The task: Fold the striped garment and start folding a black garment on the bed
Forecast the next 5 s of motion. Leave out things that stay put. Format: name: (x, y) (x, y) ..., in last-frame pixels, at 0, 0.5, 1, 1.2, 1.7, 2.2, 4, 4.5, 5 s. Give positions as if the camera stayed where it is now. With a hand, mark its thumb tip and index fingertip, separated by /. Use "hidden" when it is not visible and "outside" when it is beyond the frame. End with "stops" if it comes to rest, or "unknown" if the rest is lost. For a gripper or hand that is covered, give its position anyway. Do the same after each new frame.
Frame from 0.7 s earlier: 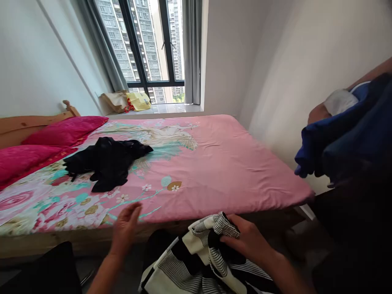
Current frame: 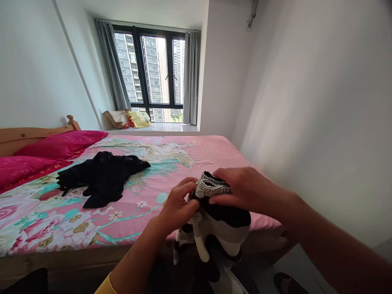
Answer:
black and cream striped garment: (217, 222) (227, 211) (239, 206) (240, 192) (232, 201) (194, 196) (192, 214) (213, 210) (195, 213)
left hand: (194, 200)/(205, 197) (202, 208)/(206, 198) (204, 241)/(208, 234) (188, 235)/(191, 235) (166, 226)/(173, 221) (146, 214)/(154, 212) unknown
right hand: (212, 200)/(220, 186) (219, 172)/(224, 158) (238, 165)/(241, 149) (257, 149)/(259, 136) (269, 158)/(265, 153) (240, 194)/(236, 190) (233, 207)/(233, 210) (257, 192)/(253, 195) (241, 199)/(240, 197)

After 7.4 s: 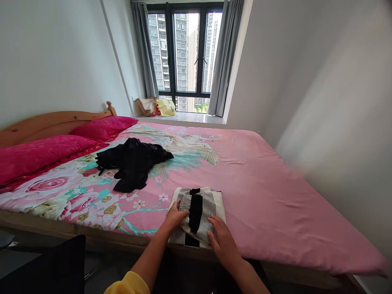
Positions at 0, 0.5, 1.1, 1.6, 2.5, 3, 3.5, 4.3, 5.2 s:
black and cream striped garment: (197, 216) (199, 214) (200, 215) (213, 210) (217, 212) (216, 215) (242, 204) (293, 184) (333, 184)
left hand: (189, 209)/(182, 200) (185, 206)/(192, 200) (199, 223)/(197, 203) (203, 203)/(199, 189) (206, 213)/(209, 205) (206, 203)/(196, 191) unknown
right hand: (210, 231)/(208, 219) (209, 222)/(204, 211) (220, 218)/(219, 212) (215, 207)/(205, 188) (214, 222)/(211, 209) (265, 224)/(264, 217) (275, 217)/(274, 211) (280, 219)/(278, 215) (283, 218)/(282, 214)

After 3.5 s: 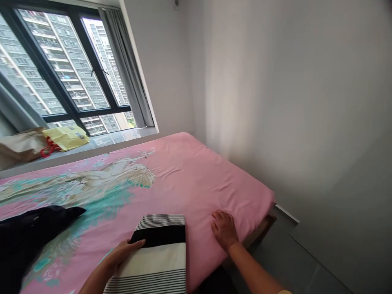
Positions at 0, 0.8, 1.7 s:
black and cream striped garment: (176, 238) (204, 189) (229, 172)

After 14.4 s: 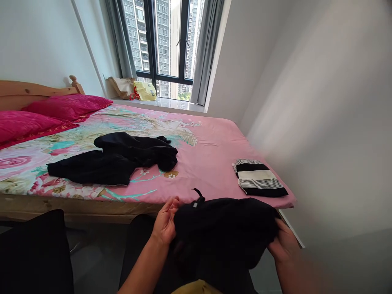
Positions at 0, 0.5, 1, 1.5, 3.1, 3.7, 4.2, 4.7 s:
small black garment with strap: (224, 231) (237, 229) (246, 228) (191, 227) (203, 230) (218, 231) (203, 212) (209, 205)
left hand: (176, 201)/(178, 198) (199, 227)/(196, 218) (211, 272)/(220, 251) unknown
right hand: (269, 211)/(256, 204) (275, 209)/(263, 204) (279, 189)/(263, 183) (217, 217)/(214, 214) (246, 227)/(239, 218) (238, 210)/(232, 198) (247, 198)/(236, 187) (259, 186)/(244, 176)

